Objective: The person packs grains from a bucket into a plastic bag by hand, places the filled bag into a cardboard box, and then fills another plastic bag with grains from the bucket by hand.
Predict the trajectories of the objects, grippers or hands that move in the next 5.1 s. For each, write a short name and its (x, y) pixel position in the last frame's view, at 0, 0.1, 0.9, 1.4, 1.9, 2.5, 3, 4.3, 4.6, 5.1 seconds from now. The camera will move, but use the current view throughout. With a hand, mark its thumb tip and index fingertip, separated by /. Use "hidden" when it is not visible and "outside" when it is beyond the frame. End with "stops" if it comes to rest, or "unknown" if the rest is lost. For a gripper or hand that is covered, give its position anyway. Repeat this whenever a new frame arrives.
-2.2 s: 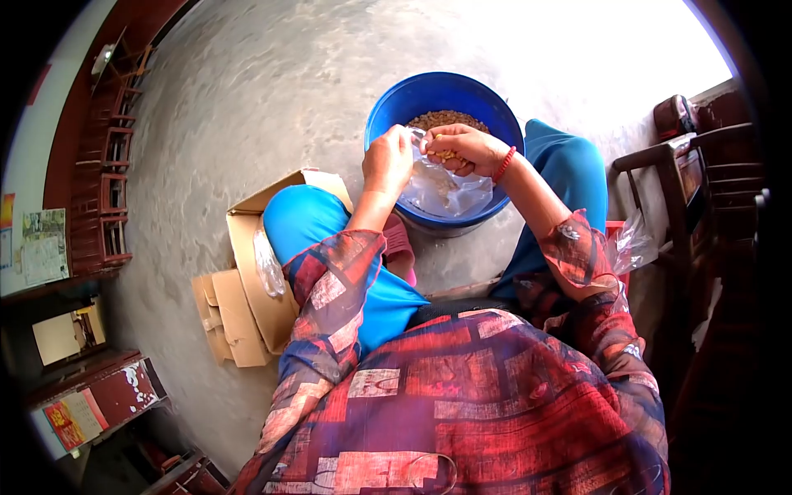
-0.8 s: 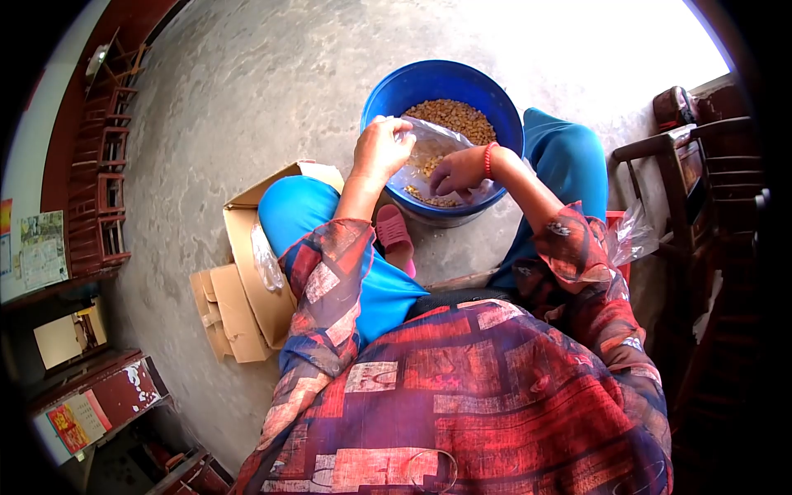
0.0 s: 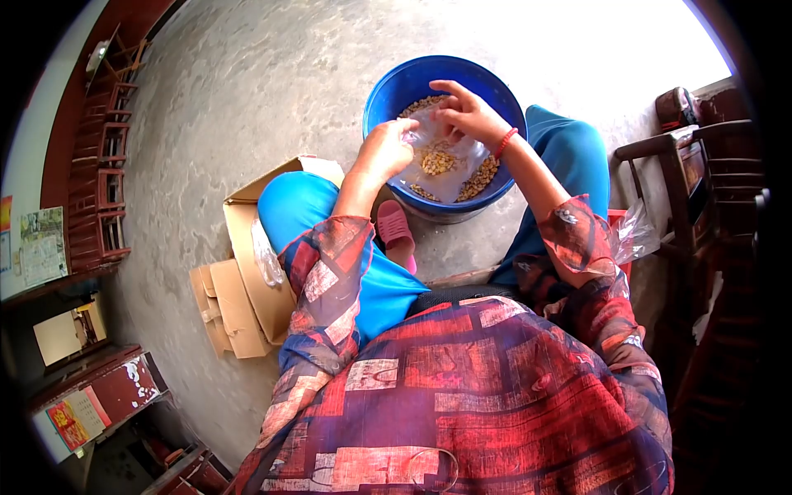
clear plastic bag: (441, 153) (442, 159) (444, 166) (442, 167) (437, 160) (432, 164) (438, 162) (449, 169) (449, 169) (446, 162)
left hand: (406, 142)/(415, 122) (415, 150)/(425, 132) (420, 154)/(431, 150) (420, 145)/(426, 140) (408, 141)/(419, 127) (400, 139)/(413, 118) (398, 138)/(413, 117) (428, 159)/(430, 148) (431, 159)/(434, 148) (411, 141)/(417, 128)
right hand: (438, 117)/(429, 99) (442, 136)/(438, 128) (439, 113)/(434, 108) (444, 144)/(445, 136) (427, 114)/(428, 120) (409, 148)/(402, 139) (451, 168)/(449, 162) (447, 125)/(443, 114) (446, 136)/(450, 134) (427, 111)/(430, 120)

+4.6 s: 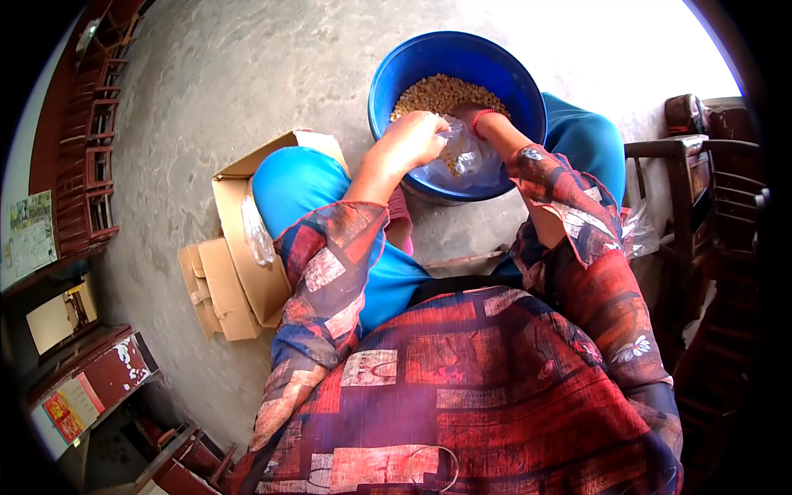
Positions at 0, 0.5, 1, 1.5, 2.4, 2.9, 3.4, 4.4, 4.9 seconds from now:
clear plastic bag: (460, 153) (458, 145) (451, 156) (449, 146) (458, 149) (457, 152) (457, 145) (451, 142) (450, 140)
left hand: (442, 142)/(445, 130) (421, 121)/(427, 107) (414, 117)/(425, 97) (416, 117)/(427, 97) (418, 122)/(429, 112) (426, 132)/(434, 122) (421, 122)/(432, 108) (418, 122)/(428, 98) (408, 110)/(423, 90)
right hand: (453, 117)/(456, 114) (441, 90)/(444, 100) (426, 122)/(419, 126) (441, 147)/(434, 139) (432, 103)/(439, 118) (464, 119)/(461, 111) (441, 97)/(439, 98) (452, 158)/(448, 155) (456, 158)/(449, 157)

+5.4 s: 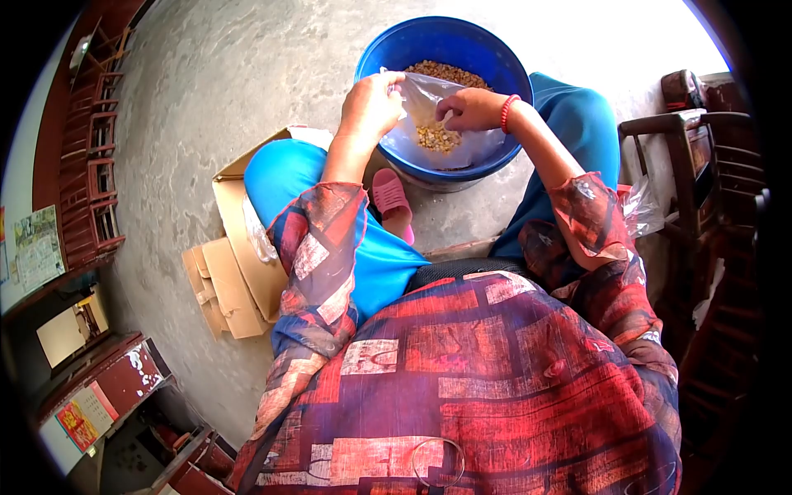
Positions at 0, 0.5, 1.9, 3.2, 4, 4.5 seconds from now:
left hand: (392, 93)/(398, 78) (371, 87)/(379, 63) (370, 74)/(384, 63) (388, 80)/(393, 73) (430, 116)/(417, 123) (409, 88)/(405, 92)
right hand: (447, 127)/(440, 120) (450, 132)/(443, 127) (455, 129)/(445, 122) (459, 114)/(442, 89) (466, 121)/(449, 109) (463, 122)/(449, 107)

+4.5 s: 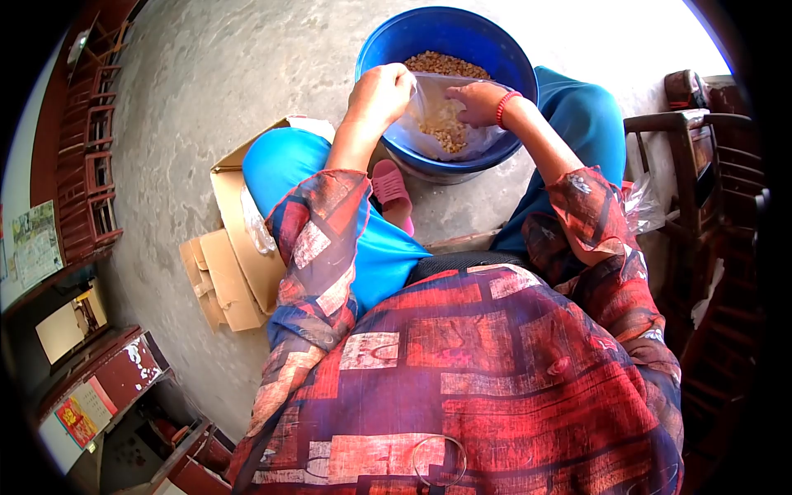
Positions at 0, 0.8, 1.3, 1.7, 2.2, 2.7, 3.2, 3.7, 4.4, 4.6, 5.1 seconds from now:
clear plastic bag: (441, 119) (443, 118) (443, 116) (443, 116) (452, 105) (468, 120) (464, 128) (459, 117) (451, 117) (443, 101) (452, 111)
left hand: (412, 77)/(408, 81) (403, 92)/(413, 85) (400, 95)/(410, 69) (401, 98)/(415, 73) (407, 98)/(421, 70) (431, 130)/(451, 124) (433, 132)/(453, 123) (413, 116)/(429, 105) (401, 106)/(417, 87) (400, 96)/(411, 70) (412, 95)/(431, 86)
right hand: (467, 113)/(452, 98) (469, 117)/(455, 105) (469, 118)/(456, 107) (463, 116)/(448, 102) (440, 150)/(431, 155) (435, 64)/(424, 58) (441, 108)/(441, 94) (406, 40)/(410, 56) (437, 114)/(426, 112) (442, 150)/(424, 151) (434, 162)/(414, 161)

